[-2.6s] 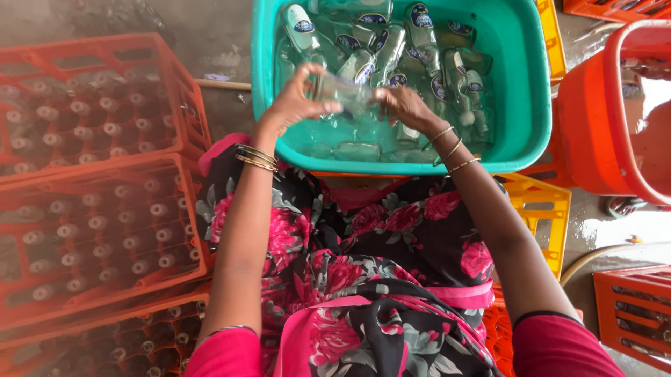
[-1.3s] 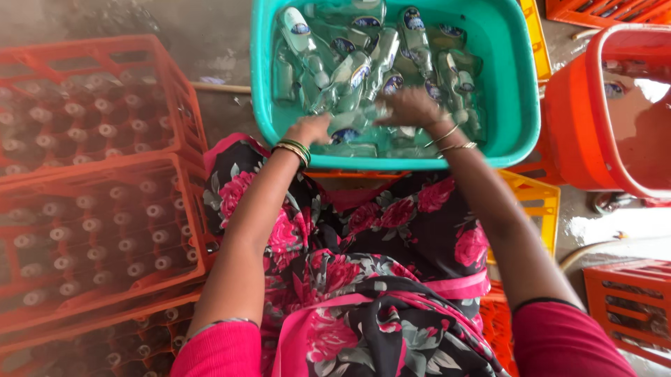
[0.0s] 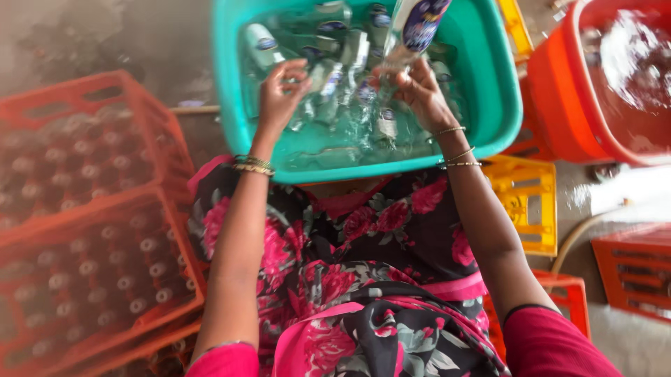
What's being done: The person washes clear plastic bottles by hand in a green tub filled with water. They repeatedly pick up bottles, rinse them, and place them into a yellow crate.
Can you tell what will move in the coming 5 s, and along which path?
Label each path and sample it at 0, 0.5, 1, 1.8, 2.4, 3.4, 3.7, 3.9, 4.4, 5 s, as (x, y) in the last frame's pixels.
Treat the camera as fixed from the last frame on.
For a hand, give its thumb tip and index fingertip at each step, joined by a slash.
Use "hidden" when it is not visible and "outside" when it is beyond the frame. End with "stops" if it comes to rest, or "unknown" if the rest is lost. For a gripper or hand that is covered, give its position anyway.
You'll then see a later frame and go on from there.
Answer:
clear bottle with blue label: (415, 29) (588, 195) (459, 182) hidden hidden hidden hidden hidden hidden hidden
clear bottle with blue and white label: hidden hidden hidden (300, 92) (339, 83) (382, 99) (388, 101) (388, 101) (390, 90) (333, 125)
left hand: (311, 85)/(303, 65) (259, 140)/(243, 115) (246, 142)/(228, 118) (309, 73)/(290, 64) (338, 58)/(329, 34) (341, 115)/(339, 102) (353, 136)/(347, 113) (353, 140)/(345, 116) (354, 119)/(348, 90) (309, 155)/(315, 119)
right hand: (404, 77)/(395, 57) (578, 229)/(583, 220) (457, 187)/(475, 178) (545, 144)/(556, 138) (348, 125)/(355, 77) (406, 99)/(412, 74) (407, 94)/(417, 71) (403, 97)/(414, 71) (420, 80)/(419, 64) (362, 124)/(358, 105)

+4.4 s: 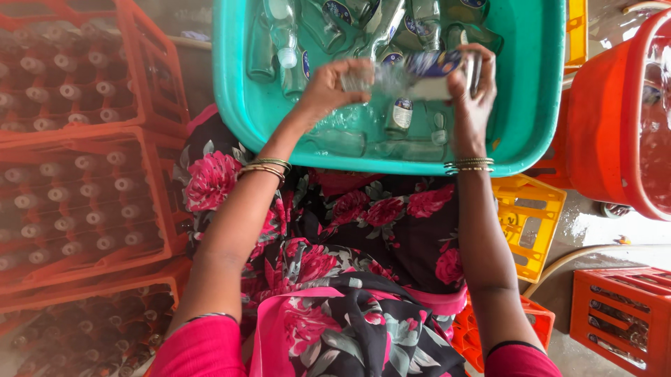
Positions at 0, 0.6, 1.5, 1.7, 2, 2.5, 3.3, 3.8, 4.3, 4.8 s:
clear bottle with blue and white label: (414, 75) (344, 97) (337, 115) (338, 114) (351, 80) (392, 62) (382, 58) (442, 46) (568, 173) (489, 209)
left hand: (367, 98)/(368, 63) (313, 123)/(327, 86) (301, 108)/(307, 100) (302, 110)/(309, 98) (340, 111)/(333, 75) (357, 81)/(350, 40) (386, 65)/(374, 9) unknown
right hand: (449, 73)/(454, 53) (375, 104)/(377, 81) (364, 122)/(367, 97) (364, 120)/(367, 95) (366, 76)/(371, 54) (446, 56)/(453, 38) (392, 102)/(404, 77) (420, 75)/(432, 52) (594, 177)/(570, 170) (491, 221)/(503, 219)

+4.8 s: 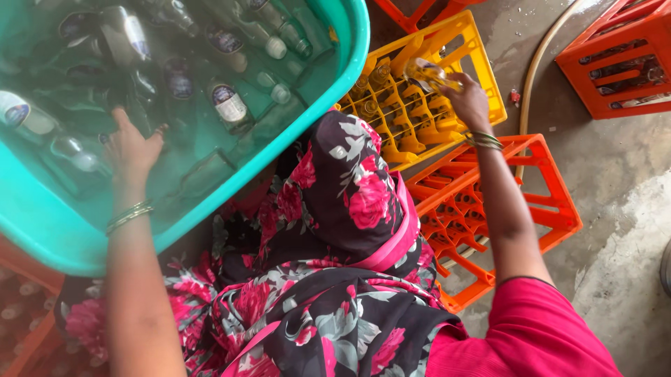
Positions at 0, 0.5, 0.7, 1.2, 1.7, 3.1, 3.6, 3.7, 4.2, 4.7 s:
clear bottle with blue and white label: (430, 76) (418, 66) (413, 62) hidden hidden hidden hidden hidden hidden hidden
clear unlabelled bottle: hidden hidden (141, 130) (138, 95) (183, 99) (153, 119) (155, 120) (155, 120) (161, 124) (233, 119)
left hand: (166, 129)/(122, 113) (169, 140)/(127, 123) (164, 147)/(124, 131) (188, 140)/(131, 99) (210, 131)/(162, 82) (94, 110)/(82, 104) (101, 112)/(82, 105) (102, 112)/(84, 105) (120, 112)/(94, 107) (228, 144)/(204, 124)
right hand: (440, 86)/(450, 73) (397, 60)/(412, 45) (403, 64)/(414, 37) outside (178, 54)/(164, 28) (228, 112)/(211, 81) (230, 117)/(212, 86) (230, 118)/(212, 87) (235, 127)/(219, 99) (271, 96)/(257, 85)

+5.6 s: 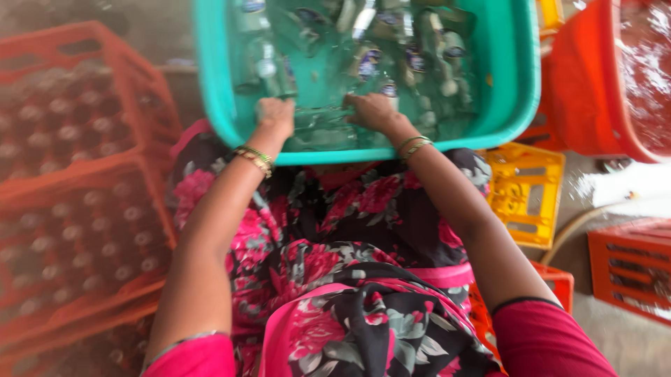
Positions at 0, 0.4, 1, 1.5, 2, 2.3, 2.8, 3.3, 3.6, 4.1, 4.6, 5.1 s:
clear unlabelled bottle: (318, 115) (304, 108) (324, 48) (345, 48) (359, 88) (371, 95) (355, 98) (542, 203) (465, 183) (458, 186) hidden hidden
clear bottle with blue and white label: (389, 92) (389, 92) (389, 92) (389, 92) (389, 92) (389, 92) (389, 92) (389, 92) (389, 92) (376, 101) (362, 74) (362, 74)
left hand: (289, 126)/(286, 109) (280, 134)/(274, 97) (338, 91)/(333, 59) (332, 71)/(355, 76) (349, 105)/(349, 91) (356, 114)/(357, 86) (309, 112)/(340, 86) (293, 87)/(295, 65) (322, 85)/(320, 65) (370, 108)/(335, 70) (345, 110)/(334, 64) (345, 103)/(330, 46)
right hand: (344, 121)/(344, 101) (322, 107)/(325, 90) (309, 25)/outside (336, 12)/(341, 2) (373, 56)/(357, 57) (392, 62)/(362, 68) (381, 68)/(345, 65) (591, 191)/(602, 184) (476, 167)/(519, 173) (453, 177)/(467, 168) (521, 153)/(532, 146) (387, 38)/(396, 16)

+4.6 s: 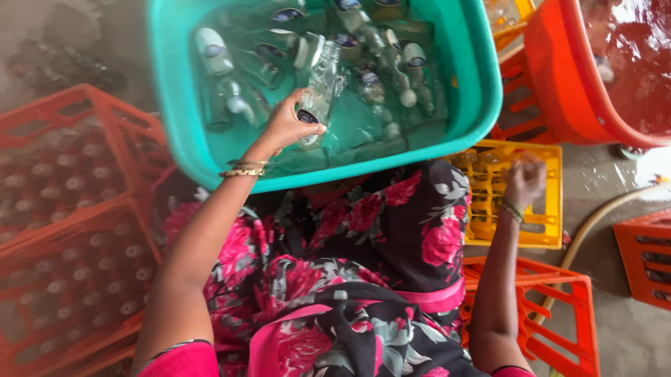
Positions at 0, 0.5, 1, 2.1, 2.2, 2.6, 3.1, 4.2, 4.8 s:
clear bottle with blue and white label: (318, 96) (294, 98) (294, 103) (257, 94) (257, 93) (259, 93) (259, 94) (264, 99) (264, 92)
left hand: (326, 130)/(312, 87) (315, 124)/(292, 74) (280, 87)/(277, 92) (262, 74)/(242, 60) (263, 73)/(243, 60) (264, 76)/(244, 62) (263, 77)/(243, 63) (246, 79)/(251, 85) (269, 77)/(265, 75)
right hand: (517, 150)/(528, 141) (343, 59)/(349, 37) (353, 73)/(353, 68) (334, 117)/(337, 94) (333, 116)/(338, 93) (332, 116)/(337, 94) (330, 119)/(334, 94) (353, 93)/(354, 83) (343, 89)/(344, 81)

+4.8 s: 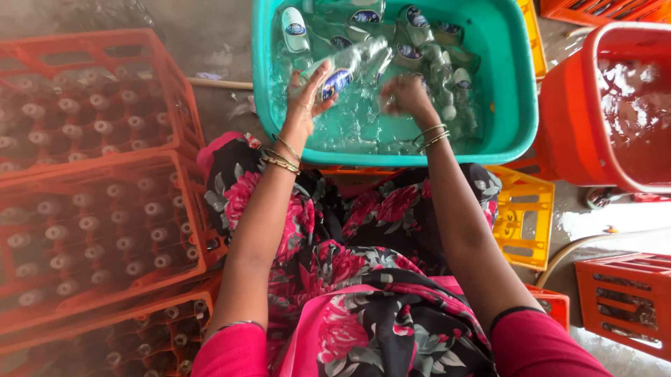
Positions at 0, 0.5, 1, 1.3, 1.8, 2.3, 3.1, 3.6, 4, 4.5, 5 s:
clear bottle with blue and white label: (341, 75) (332, 82) (351, 100) (366, 109) (354, 94) (347, 83) (357, 132) (341, 134) (359, 86) (372, 61) (438, 56)
left hand: (323, 68)/(313, 66) (341, 88)/(327, 72) (353, 133)/(348, 81) (366, 140)/(351, 99) (335, 114)/(333, 78) (343, 115)/(331, 78) (335, 153)/(339, 122) (314, 148)/(321, 115) (345, 108)/(334, 78) (376, 57)/(355, 37) (429, 41)/(416, 38)
right hand: (381, 95)/(380, 89) (351, 63)/(352, 60) (356, 75)/(378, 79) (358, 76)/(378, 80) (388, 105)/(391, 107) (374, 53)/(381, 33) (385, 140)/(384, 121) (366, 138)/(367, 119) (402, 97)/(410, 73) (399, 106)/(406, 88) (430, 79)/(446, 51)

